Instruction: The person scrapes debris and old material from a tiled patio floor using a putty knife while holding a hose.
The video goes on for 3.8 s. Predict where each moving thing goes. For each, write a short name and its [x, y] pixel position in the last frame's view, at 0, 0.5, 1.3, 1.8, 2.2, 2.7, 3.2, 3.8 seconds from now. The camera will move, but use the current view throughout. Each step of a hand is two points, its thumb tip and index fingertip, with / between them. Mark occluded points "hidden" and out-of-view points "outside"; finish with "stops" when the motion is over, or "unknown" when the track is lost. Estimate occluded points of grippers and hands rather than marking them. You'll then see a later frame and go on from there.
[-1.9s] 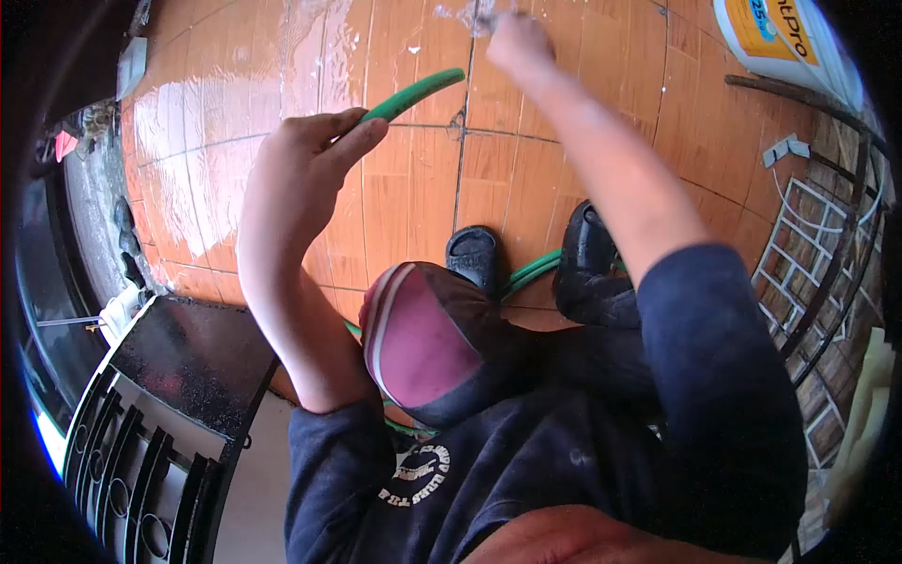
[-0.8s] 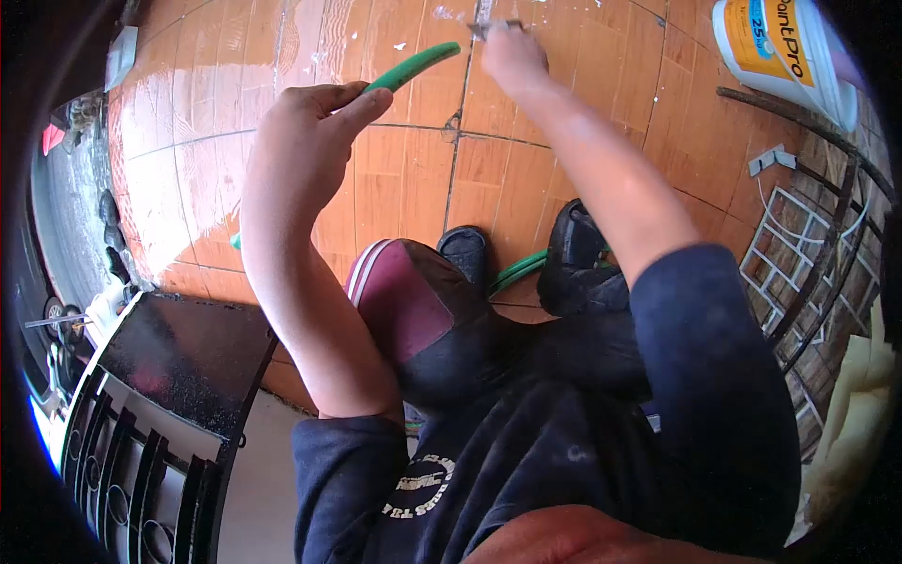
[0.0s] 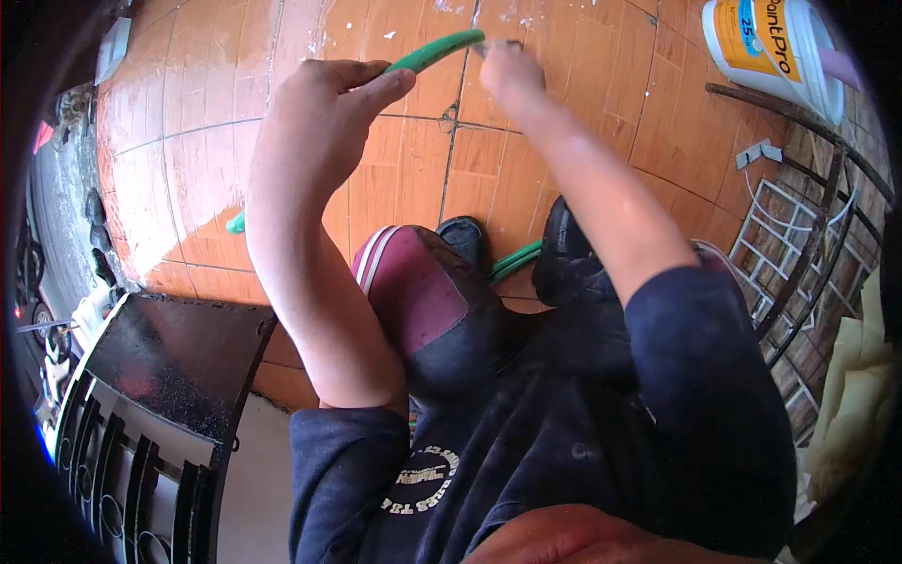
green garden hose: [430, 52] [422, 49] [466, 53] [459, 42] [465, 30] [470, 25] stops
metal putty knife: [490, 47] [506, 21] outside outside outside outside outside outside
left hand: [408, 75]/[380, 72] [396, 79]/[371, 88] [440, 74]/[408, 72] [438, 59]/[404, 66] [443, 47]/[411, 53] [450, 48]/[422, 56] [450, 42]/[420, 52] [452, 51]/[423, 59]
right hand: [483, 53]/[496, 56] [506, 45]/[517, 34] [546, 8]/[557, 3] [525, 0]/outside outside outside stops

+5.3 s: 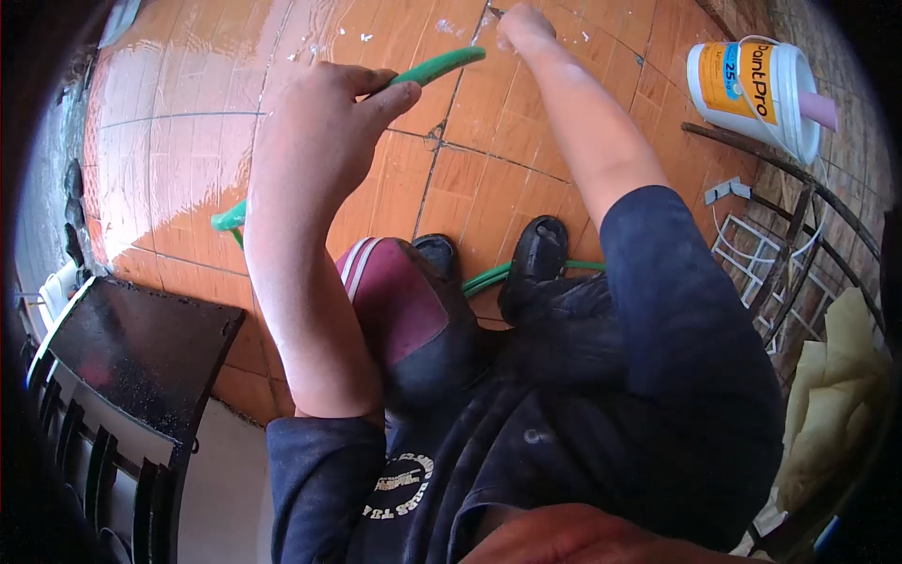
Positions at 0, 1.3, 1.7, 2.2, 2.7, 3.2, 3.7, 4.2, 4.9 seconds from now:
green garden hose: [433, 68] hidden [396, 118] [393, 91] [372, 97] [393, 74] [393, 68] [349, 80] [297, 83]
metal putty knife: [496, 13] hidden [505, 95] [490, 93] [461, 60] [477, 23] outside [395, 14] [443, 55]

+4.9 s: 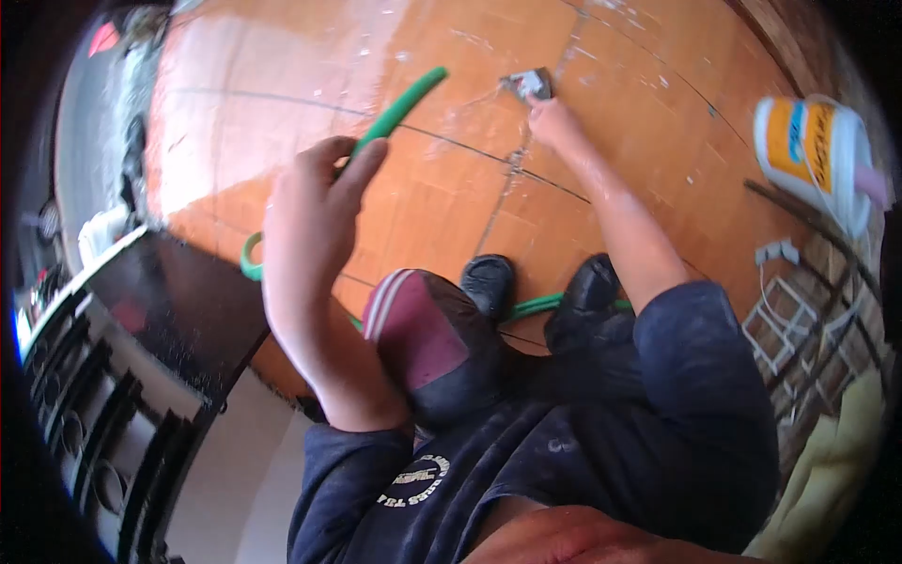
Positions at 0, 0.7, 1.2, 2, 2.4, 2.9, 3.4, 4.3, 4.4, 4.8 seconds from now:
green garden hose: [399, 109] [497, 112] [382, 120] [291, 185] [266, 205] [270, 215] [268, 222] [237, 271] [230, 285] [226, 318]
metal putty knife: [528, 85] [586, 74] [538, 115] [418, 72] [411, 68] [400, 65] [396, 67] [365, 76] [353, 118] [287, 161]
left hand: [380, 146]/[359, 159] [476, 143]/[440, 145] [367, 157]/[350, 171] [287, 219]/[280, 224] [266, 248]/[264, 256] [270, 264]/[265, 267] [268, 265]/[265, 268] [244, 309]/[246, 313] [239, 320]/[242, 325] [240, 351]/[240, 348]
right hand: [532, 122]/[525, 107] [576, 99]/[578, 99] [533, 147]/[532, 133] [427, 93]/[432, 94] [424, 86]/[431, 82] [413, 68]/[422, 64] [411, 78]/[420, 73] [375, 113]/[384, 112] [366, 141]/[376, 139] [305, 180]/[313, 174]

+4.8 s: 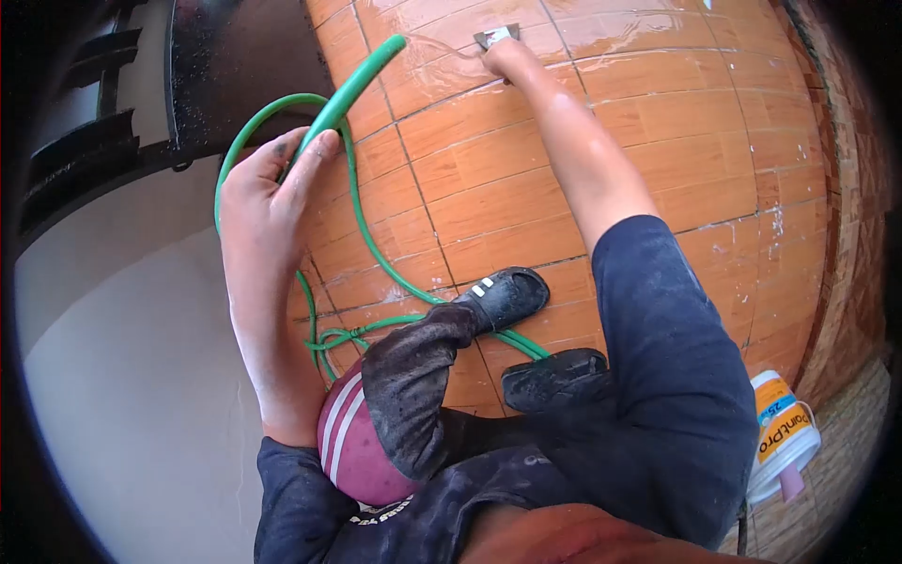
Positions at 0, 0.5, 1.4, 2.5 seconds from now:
green garden hose: [358, 83] [342, 294] [342, 318] [418, 324]
metal putty knife: [496, 38] [469, 169] [472, 186] [504, 244]
left hand: [332, 138]/[319, 131] [318, 161]/[318, 151] [330, 221]/[319, 209] [337, 287]/[337, 291]
right hand: [491, 67]/[497, 71] [475, 198]/[474, 190] [503, 210]/[490, 191] [529, 242]/[532, 225]

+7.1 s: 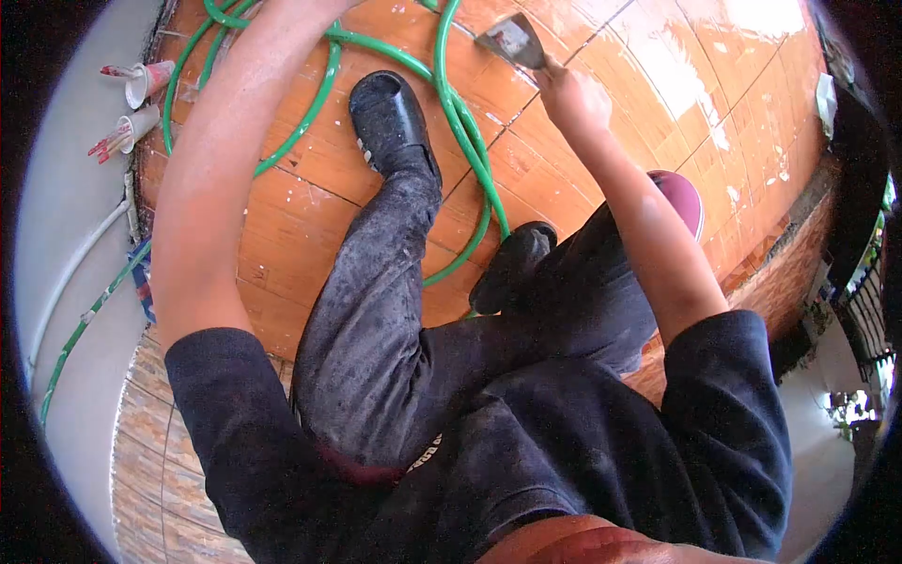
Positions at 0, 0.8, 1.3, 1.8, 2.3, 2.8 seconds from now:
green garden hose: [443, 78] outside [455, 6] [481, 26] [495, 37] [504, 29]
metal putty knife: [514, 42] [531, 19] [552, 57] [555, 80] [565, 66] [579, 110]
left hand: outside outside outside outside [483, 1]/[475, 1] outside
right hand: [538, 70]/[545, 62] [549, 44]/[560, 49] [569, 89]/[575, 86] [568, 112]/[576, 113] [582, 99]/[591, 100] [585, 127]/[590, 122]

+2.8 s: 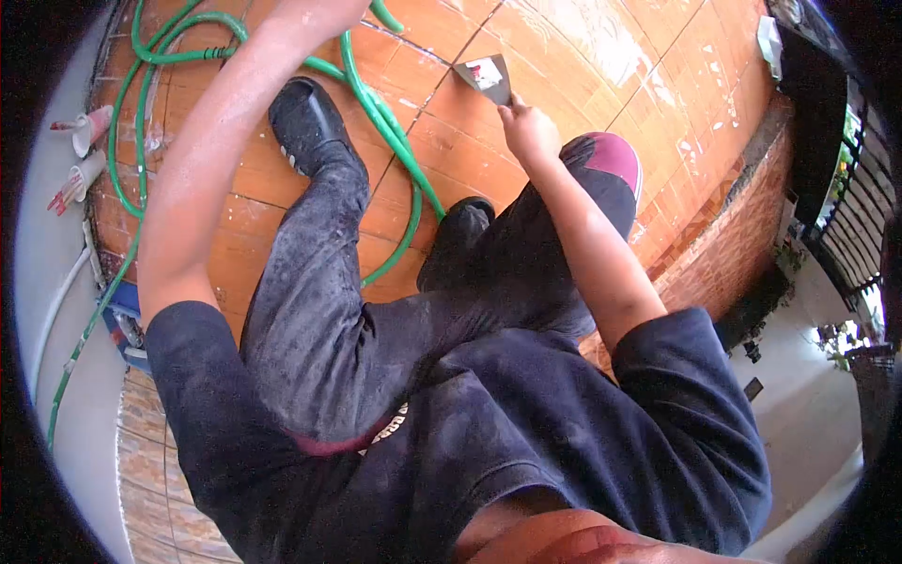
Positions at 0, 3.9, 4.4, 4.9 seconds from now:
green garden hose: [383, 14] hidden hidden outside
metal putty knife: [486, 78] hidden hidden [433, 98]

